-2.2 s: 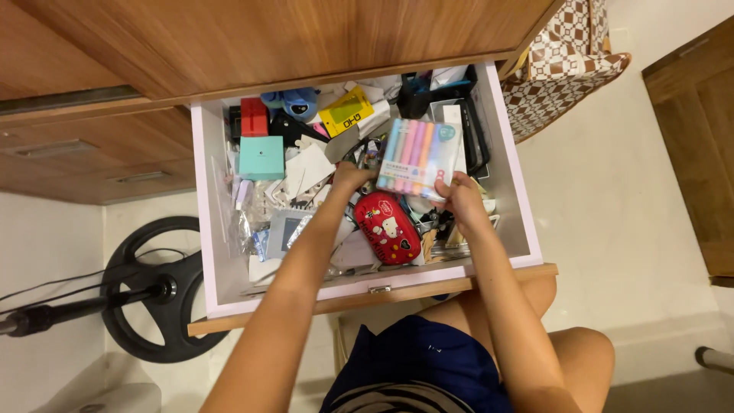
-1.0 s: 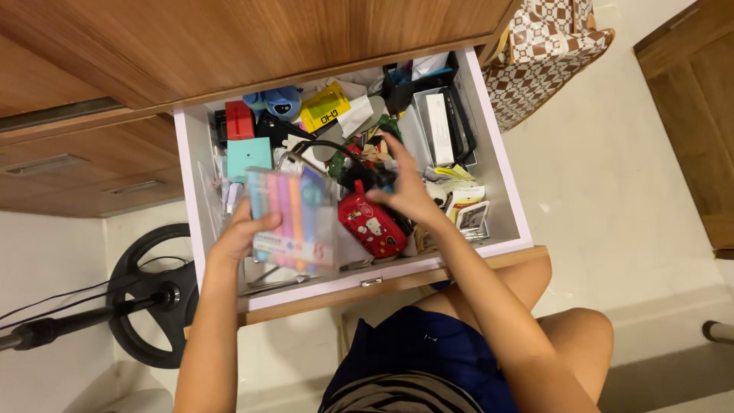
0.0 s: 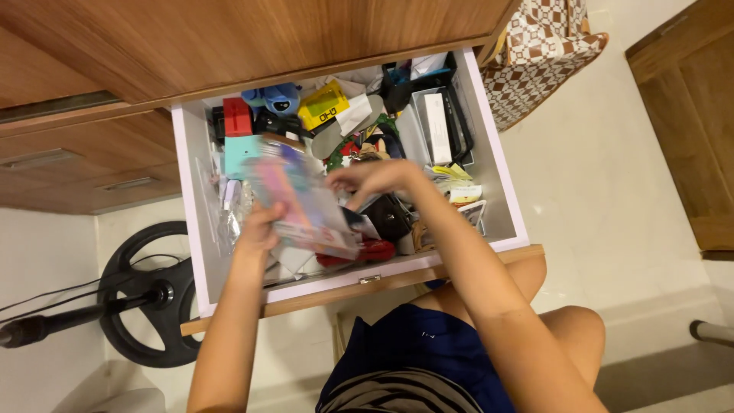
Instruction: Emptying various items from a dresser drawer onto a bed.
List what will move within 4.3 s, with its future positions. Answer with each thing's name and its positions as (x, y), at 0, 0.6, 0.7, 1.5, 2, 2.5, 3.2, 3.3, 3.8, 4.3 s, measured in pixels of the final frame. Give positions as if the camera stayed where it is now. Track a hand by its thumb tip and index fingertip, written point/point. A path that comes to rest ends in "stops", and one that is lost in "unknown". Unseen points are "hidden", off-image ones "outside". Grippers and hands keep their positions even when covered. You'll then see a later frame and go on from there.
pack of pastel highlighters: (298, 204) (260, 197) (259, 195) (309, 178) (262, 174) (248, 167) (288, 192) (296, 196) (302, 200) hidden
red Hello Kitty pouch: (361, 251) (361, 251) (361, 251) (361, 251) (361, 251) (342, 245) (309, 191) (309, 185) (315, 185) (303, 191)
black stethoscope: (313, 178) (309, 239) (309, 239) (309, 239) (309, 239) (296, 218) (316, 265) (322, 264) (321, 268) (326, 263)
black furry item with white tag: hidden (358, 158) (363, 143) (293, 198) (239, 186) (232, 186) (269, 175) (280, 176) (283, 183) (288, 191)
left hand: (279, 205)/(285, 179) (248, 202)/(247, 189) (252, 199)/(245, 184) (293, 199)/(283, 186) (230, 185)/(237, 171) (220, 182)/(214, 169) (286, 188)/(271, 172) (297, 189)/(288, 173) (293, 191)/(298, 177) (271, 203)/(308, 180)
right hand: (351, 211)/(324, 191) (355, 172)/(362, 163) (362, 157)/(366, 152) (301, 222)/(298, 177) (343, 250)/(343, 206) (355, 253)/(336, 228) (328, 195)/(329, 148) (323, 186)/(326, 147) (325, 172)/(343, 140) (308, 176)/(324, 154)

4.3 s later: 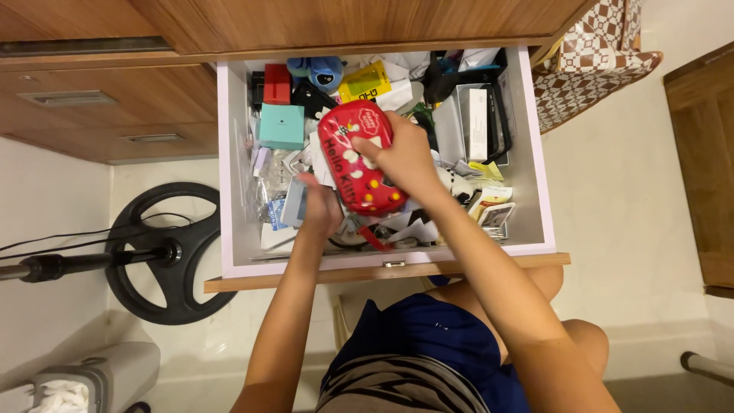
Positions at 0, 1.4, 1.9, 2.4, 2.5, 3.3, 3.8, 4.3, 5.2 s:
pack of pastel highlighters: hidden (273, 147) (261, 147) (261, 146) (253, 148) (241, 146) (265, 143) (295, 115) outside
red Hello Kitty pouch: (361, 158) (225, 162) (206, 165) (206, 168) (197, 169) (182, 168) (206, 160) (235, 134) outside
black stethoscope: (347, 239) (308, 224) (298, 222) (300, 215) (302, 209) (302, 212) (301, 217) (329, 218) outside
black furry item with white tag: (321, 161) hidden hidden hidden hidden hidden (277, 184) (305, 163) hidden
small spiral notebook with white papers: (298, 204) (298, 204) (298, 204) (309, 207) (306, 201) (397, 169) (377, 224) (425, 194) outside
left hand: (303, 170)/(342, 153) (223, 179)/(227, 155) (205, 182)/(208, 156) (205, 186)/(210, 160) (198, 187)/(205, 158) (177, 189)/(186, 155) (204, 181)/(210, 149) (223, 153)/(236, 117) outside
right hand: (352, 146)/(368, 127) (369, 228)/(350, 203) (346, 237)/(338, 213) (335, 224)/(332, 203) (328, 205)/(330, 185) (411, 167)/(408, 139) (382, 243)/(359, 217) (430, 199)/(421, 175) outside

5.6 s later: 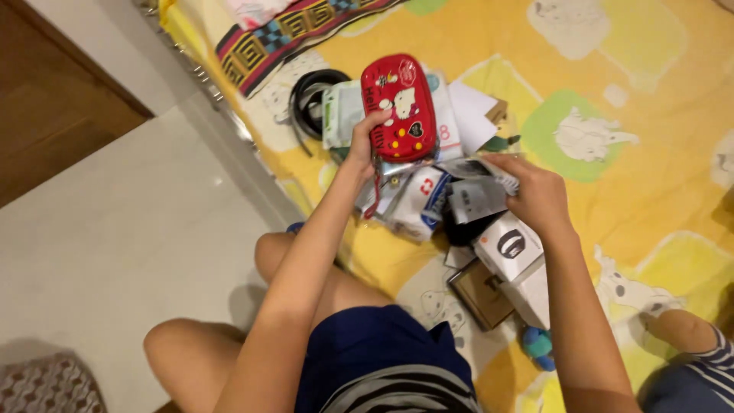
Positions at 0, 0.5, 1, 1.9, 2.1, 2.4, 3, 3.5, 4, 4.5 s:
pack of pastel highlighters: (439, 119) (401, 154) (404, 159) (414, 142) hidden hidden hidden hidden hidden hidden
red Hello Kitty pouch: (398, 108) (433, 127) (440, 135) (459, 123) (438, 132) (429, 130) (422, 165) (416, 170) (479, 173) (562, 185)
black stethoscope: (361, 160) (390, 94) (393, 95) (379, 86) (357, 74) stops
small spiral notebook with white papers: (479, 189) (495, 140) (494, 149) (507, 124) stops
left hand: (385, 112)/(399, 110) (430, 123)/(407, 110) (436, 130)/(408, 110) (431, 109)/(417, 97) (452, 123)/(424, 115) (430, 117)/(419, 103) (391, 171)/(398, 133) (381, 177)/(387, 134) (447, 245)/(449, 215) (526, 164)/(522, 160)
right hand: (516, 193)/(487, 159) (501, 137)/(531, 134) (495, 153)/(527, 142) (457, 134)/(483, 112) (435, 137)/(456, 115) (434, 142)/(453, 113) (413, 179)/(444, 141) (418, 185)/(439, 145) (490, 190)/(513, 151) (592, 203)/(588, 181)

